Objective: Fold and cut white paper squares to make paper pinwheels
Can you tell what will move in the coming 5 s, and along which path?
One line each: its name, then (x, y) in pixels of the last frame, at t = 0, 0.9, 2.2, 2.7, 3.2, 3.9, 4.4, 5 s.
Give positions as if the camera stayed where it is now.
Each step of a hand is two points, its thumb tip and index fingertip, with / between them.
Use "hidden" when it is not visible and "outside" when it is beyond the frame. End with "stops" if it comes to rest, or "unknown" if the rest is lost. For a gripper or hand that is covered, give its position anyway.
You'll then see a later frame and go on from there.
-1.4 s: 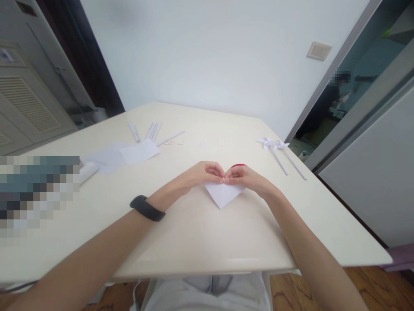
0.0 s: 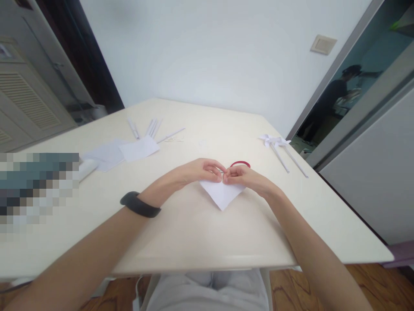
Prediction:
creased white paper square: (222, 193) (222, 205) (215, 147) (219, 145) (219, 140) (193, 124) (181, 120) (189, 123)
red-handled scissors: (237, 167) (237, 167) (237, 167) (237, 170) (237, 173) (234, 157) (227, 166) (225, 168)
left hand: (223, 181)/(229, 175) (225, 183)/(229, 167) (229, 159)/(234, 167) (228, 163)/(229, 159) (230, 164)/(230, 156) (217, 146)/(216, 141) (211, 141)/(209, 138) (215, 146)/(214, 141)
right hand: (224, 183)/(229, 186) (223, 177)/(224, 178) (230, 160)/(232, 162) (225, 165)/(232, 171) (235, 173)/(235, 169) (232, 157)/(233, 173) (230, 165)/(222, 180) (224, 165)/(216, 177)

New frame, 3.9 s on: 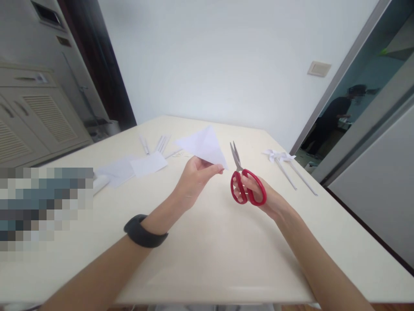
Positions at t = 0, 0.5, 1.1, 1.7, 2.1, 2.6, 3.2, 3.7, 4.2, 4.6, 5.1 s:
creased white paper square: (204, 145) (194, 142) (200, 144) (199, 145) (201, 145) (202, 145) (203, 146) stops
red-handled scissors: (243, 177) (237, 187) (235, 189) (235, 190) (234, 189) (234, 190) (234, 191) (234, 192) (235, 194) (234, 194) (237, 190)
left hand: (226, 166)/(225, 160) (220, 161)/(218, 157) (224, 165)/(223, 160) (224, 165)/(223, 162) (225, 166)/(223, 164) (225, 168)/(224, 164) (227, 168)/(225, 165) (222, 161)/(224, 164) (222, 161)/(225, 170) stops
right hand: (240, 176)/(241, 192) (239, 185)/(231, 199) (233, 184)/(224, 196) (231, 183)/(228, 196) (228, 185)/(229, 195) (227, 185)/(232, 197) (224, 186)/(232, 196) (223, 189)/(233, 197) (230, 187)/(229, 207) (228, 190)/(233, 212) (232, 185)/(234, 207)

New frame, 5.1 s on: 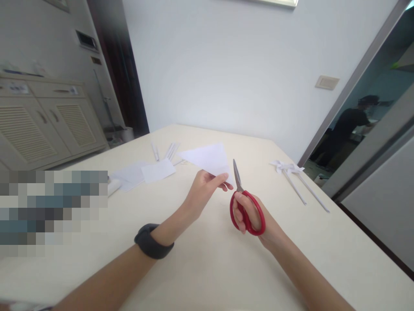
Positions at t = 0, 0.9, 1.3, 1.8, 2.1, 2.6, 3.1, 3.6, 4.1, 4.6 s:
creased white paper square: (212, 159) (249, 180) (242, 177) (237, 184) (240, 184) (239, 185) (233, 178) (242, 193) (234, 191) (232, 191)
red-handled scissors: (243, 201) (247, 212) stops
left hand: (231, 173)/(232, 180) (241, 200)/(242, 204) (235, 190)/(236, 188) (244, 197)/(241, 173) (244, 193)/(240, 175) (245, 195)/(243, 178) (232, 174)/(234, 179) (239, 186)/(239, 192) (239, 197)/(237, 195) (235, 182)/(244, 190)
right hand: (239, 196)/(240, 219) (248, 190)/(244, 195) (256, 179)/(253, 190) (247, 186)/(250, 197) (247, 184)/(256, 198) (249, 182)/(256, 198) (250, 184)/(255, 196) (251, 187)/(247, 183) (242, 194)/(235, 185) (224, 210)/(232, 175)

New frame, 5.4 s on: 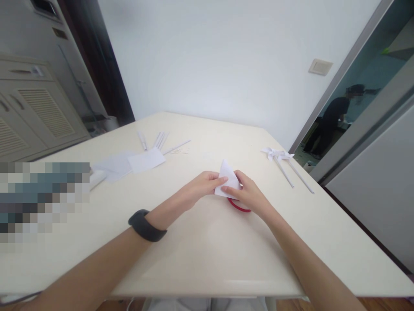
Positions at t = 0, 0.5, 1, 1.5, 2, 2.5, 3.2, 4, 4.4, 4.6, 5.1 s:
creased white paper square: (227, 181) (229, 181) (229, 182) (229, 178) (228, 176) (229, 174) (229, 180) (232, 200) (231, 203) stops
left hand: (233, 180)/(233, 186) (229, 189)/(222, 192) (226, 195)/(220, 195) (224, 187)/(220, 189) (223, 184)/(218, 186) (224, 182)/(217, 184) (224, 189)/(215, 190) (222, 204)/(214, 204) (221, 207)/(213, 208) stops
right hand: (224, 185)/(228, 183) (230, 184)/(230, 184) (231, 184)/(230, 184) (233, 179)/(234, 182) (234, 173)/(236, 182) (235, 173)/(235, 178) (235, 174)/(238, 181) (232, 180)/(234, 182) (232, 179)/(236, 185) (233, 178)/(236, 186) (236, 175)/(235, 182)

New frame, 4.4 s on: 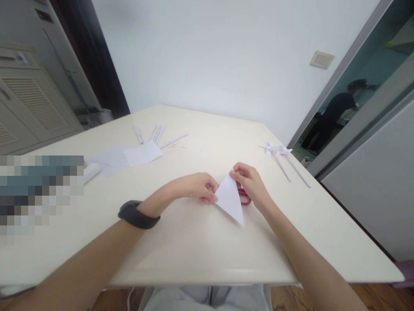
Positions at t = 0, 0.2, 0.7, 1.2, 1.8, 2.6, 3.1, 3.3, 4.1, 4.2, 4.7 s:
creased white paper square: (230, 197) (229, 198) (227, 198) (223, 182) (222, 191) (224, 193) (224, 191) (220, 182) (219, 187) (216, 183) (213, 175)
left hand: (219, 200)/(211, 201) (219, 202)/(211, 203) (219, 200)/(210, 201) (221, 186)/(219, 185) (220, 177)/(219, 179) (220, 179)/(222, 182) (220, 176)/(221, 179) (217, 170)/(216, 173) (221, 174)/(223, 177) (219, 172)/(220, 175) (213, 164)/(211, 166)
right hand: (231, 173)/(234, 179) (232, 172)/(234, 180) (234, 169)/(233, 176) (229, 175)/(231, 181) (227, 180)/(225, 183) (228, 181)/(227, 183) (233, 180)/(232, 181) (235, 176)/(234, 177) (229, 179)/(230, 180) (231, 178)/(232, 179) (242, 167)/(241, 169)

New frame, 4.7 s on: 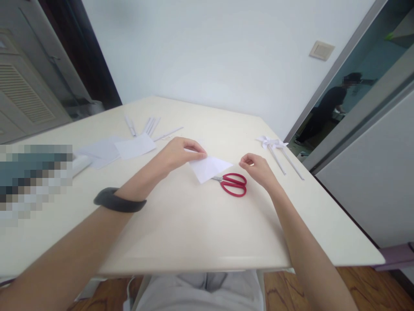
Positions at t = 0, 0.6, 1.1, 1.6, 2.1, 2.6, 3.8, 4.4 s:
creased white paper square: (207, 168) (215, 177) (214, 182) (214, 179) (220, 179) (230, 171) (227, 170) (222, 167)
left hand: (207, 156)/(205, 158) (214, 170)/(215, 172) (217, 170)/(218, 175) (217, 169)/(214, 173) (216, 170)/(219, 174) (212, 165)/(212, 169) (226, 181)/(235, 158) (226, 177)/(227, 159)
right hand: (236, 160)/(236, 162) (226, 170)/(225, 172) (225, 170)/(226, 171) (244, 160)/(245, 165) (225, 169)/(228, 172) (238, 159)/(244, 165) (234, 158)/(235, 165) (285, 172)/(270, 164)

